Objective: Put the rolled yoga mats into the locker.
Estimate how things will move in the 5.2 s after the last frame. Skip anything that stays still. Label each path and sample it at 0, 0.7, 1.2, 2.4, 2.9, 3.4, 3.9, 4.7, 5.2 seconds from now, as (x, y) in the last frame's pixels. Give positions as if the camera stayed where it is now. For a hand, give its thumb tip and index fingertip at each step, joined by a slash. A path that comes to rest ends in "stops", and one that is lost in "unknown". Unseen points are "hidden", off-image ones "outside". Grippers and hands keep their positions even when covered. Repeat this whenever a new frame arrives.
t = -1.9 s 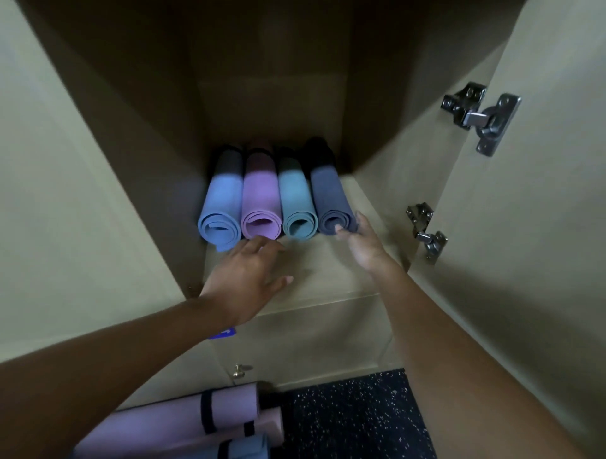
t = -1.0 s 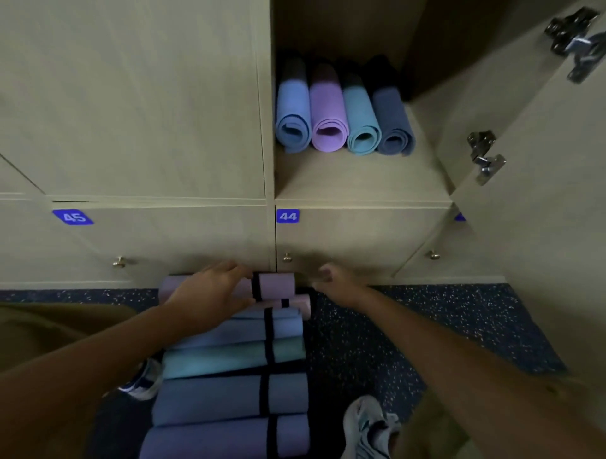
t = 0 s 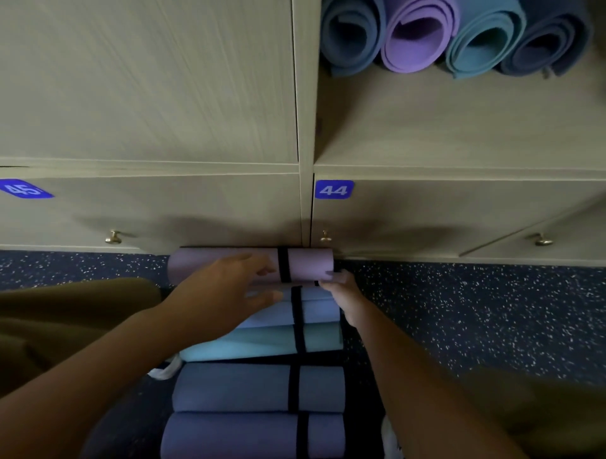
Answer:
lilac rolled yoga mat: (256, 262) (241, 264) (243, 295) (355, 420) (455, 439) (428, 347) (566, 248) outside outside
light blue rolled yoga mat: (273, 309) (251, 306) (251, 351) outside outside (574, 415) outside (594, 88) outside
left hand: (280, 291)/(275, 266) (255, 282)/(250, 260) (243, 323)/(240, 253) outside/(433, 406) outside outside/(550, 304) unknown
right hand: (319, 284)/(327, 277) (306, 270)/(311, 270) (325, 279)/(324, 266) outside outside outside/(598, 290) outside outside/(566, 64) outside

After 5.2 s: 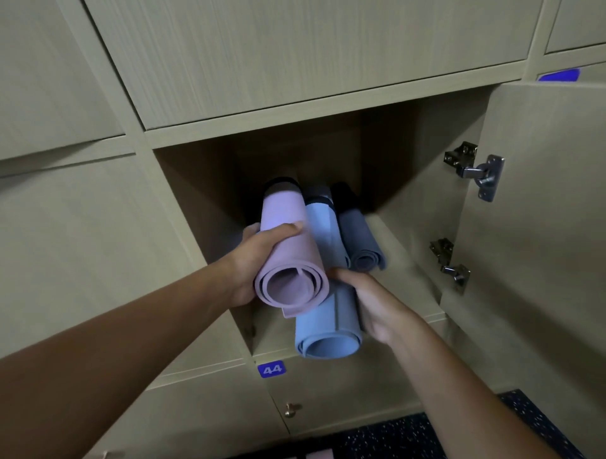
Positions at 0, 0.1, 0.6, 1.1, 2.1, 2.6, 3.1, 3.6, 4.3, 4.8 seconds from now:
lilac rolled yoga mat: (288, 243) (288, 240) (269, 216) (261, 237) (268, 232) stops
light blue rolled yoga mat: (331, 279) (331, 277) (328, 260) (326, 254) (350, 232) (337, 212) (293, 198) (302, 207) (334, 223) (334, 223)
left hand: (301, 228)/(276, 231) (305, 227)/(280, 227) (289, 219)/(251, 196) (273, 217)/(259, 212) (368, 259)/(355, 230) (350, 240)/(347, 222) (304, 224)/(298, 204) (324, 241)/(310, 212) (299, 343)/(299, 319) outside/(231, 441)
right hand: (324, 272)/(314, 271) (322, 269)/(311, 273) (329, 259)/(337, 262) (326, 256)/(335, 255) (356, 238)/(345, 241) (368, 251)/(355, 254) (366, 255)/(356, 257) (371, 254)/(360, 256) (340, 281)/(340, 293) (291, 415)/(295, 416)

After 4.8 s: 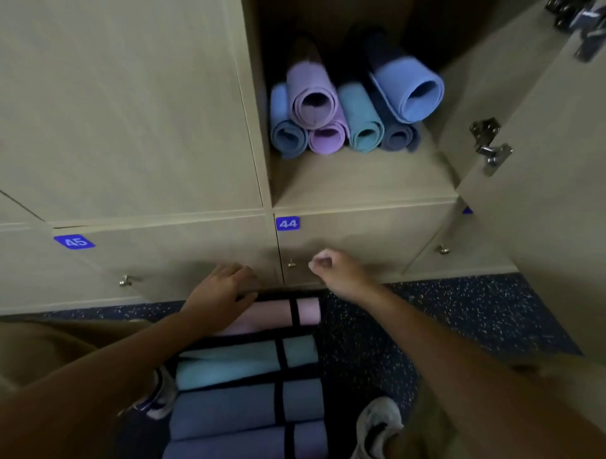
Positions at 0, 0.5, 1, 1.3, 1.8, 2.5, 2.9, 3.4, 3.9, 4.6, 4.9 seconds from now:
teal rolled yoga mat: (246, 362) (246, 362) (246, 362) (248, 364) (248, 367) (233, 348) (244, 391) (286, 358) (384, 247) (411, 124) (407, 117)
blue rolled yoga mat: (247, 408) (247, 408) (247, 408) (245, 410) (248, 398) (280, 369) (312, 386) (360, 354) (438, 236) (473, 146) (490, 137)
left hand: (252, 297)/(251, 280) (244, 363)/(241, 338) (248, 364)/(241, 356) (249, 381)/(240, 359) (246, 383)/(240, 357) (267, 340)/(269, 322) (283, 367)/(284, 343) (329, 315)/(324, 302) (387, 190)/(394, 203) (440, 140)/(403, 132) (422, 156)/(372, 117)
right hand: (308, 265)/(310, 267) (318, 383)/(330, 372) (299, 403)/(323, 405) (303, 404)/(307, 413) (303, 385)/(305, 388) (357, 287)/(353, 290) (374, 282)/(327, 294) (366, 304)/(372, 278) (449, 222)/(425, 232) (489, 131)/(449, 158) (469, 166)/(469, 157)

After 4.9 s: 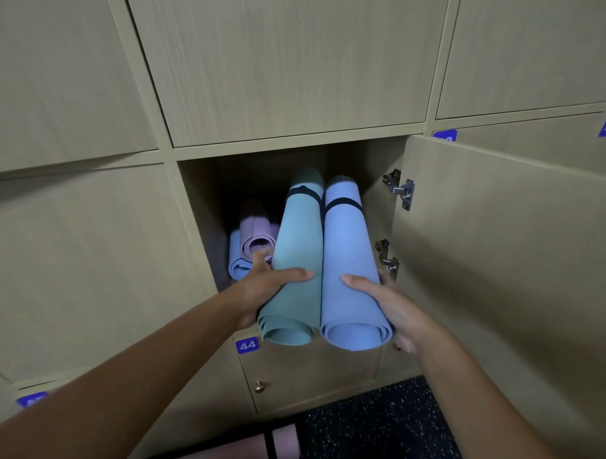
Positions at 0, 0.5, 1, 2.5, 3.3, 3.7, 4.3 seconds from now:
light blue rolled yoga mat: (311, 218) (311, 218) (311, 218) (311, 218) (323, 211) (326, 212) (325, 216)
teal rolled yoga mat: (296, 257) (299, 235) (294, 225) (271, 215) (266, 208) stops
blue rolled yoga mat: (348, 262) (347, 243) (340, 243) (300, 227) (297, 216) (299, 214) (297, 219)
left hand: (313, 278)/(285, 253) (319, 243)/(286, 220) (312, 219)/(282, 210) (311, 257)/(296, 225) (304, 236)/(295, 210) (312, 239)/(301, 216) (303, 243)/(290, 217)
right hand: (343, 280)/(355, 269) (345, 256)/(357, 247) (339, 258)/(352, 247) (303, 225)/(314, 230) (323, 223)/(345, 213) (323, 224)/(347, 210) (319, 231)/(348, 215)

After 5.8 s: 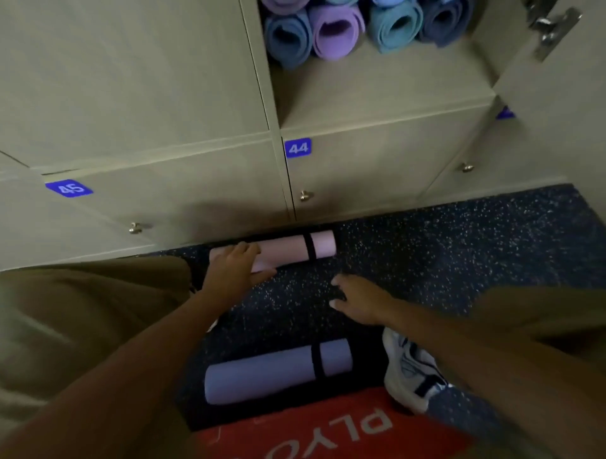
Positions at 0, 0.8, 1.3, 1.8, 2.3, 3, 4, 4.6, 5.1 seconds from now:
pale pink rolled yoga mat: (273, 252) (274, 250) (274, 260) (274, 269) (282, 250) (257, 261) (311, 277) (335, 269) (377, 182)
periwinkle rolled yoga mat: (278, 371) (278, 371) (278, 373) (279, 357) (290, 311) (322, 279) (380, 263) (416, 280) (486, 165)
left hand: (272, 273)/(256, 257) (292, 255)/(284, 240) (274, 271)/(269, 250) (272, 286)/(268, 260) (279, 271)/(274, 241) (277, 288)/(278, 253) (288, 253)/(336, 254) (325, 236)/(354, 242) (417, 142)/(358, 148)
right hand: (330, 303)/(334, 282) (338, 339)/(346, 329) (336, 353)/(352, 345) (332, 332)/(337, 338) (339, 284)/(345, 281) (393, 164)/(392, 175) (334, 130)/(348, 175) (391, 278)/(403, 235) (477, 184)/(453, 183)

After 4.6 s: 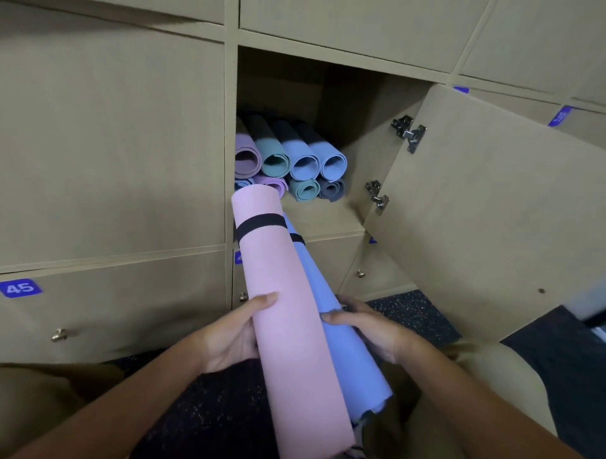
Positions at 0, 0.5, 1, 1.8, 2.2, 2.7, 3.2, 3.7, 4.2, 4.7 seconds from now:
pale pink rolled yoga mat: (289, 317) (314, 261) (323, 178) (294, 130) (279, 121) (262, 110) (279, 107) stops
periwinkle rolled yoga mat: (336, 322) (361, 253) (360, 188) (347, 154) (337, 159) (336, 157) (319, 152) (312, 139) (309, 129) (300, 125)
left hand: (283, 294)/(297, 305) (328, 242)/(296, 246) (328, 201)/(303, 155) (314, 127)/(281, 111) unknown
right hand: (322, 324)/(326, 304) (358, 264)/(349, 267) (353, 205)/(345, 194) (343, 164)/(339, 155) (335, 172)/(334, 157) (334, 165)/(335, 155) (322, 149)/(309, 155) (318, 142)/(299, 149) (324, 151)/(307, 149) (327, 157)/(314, 158)

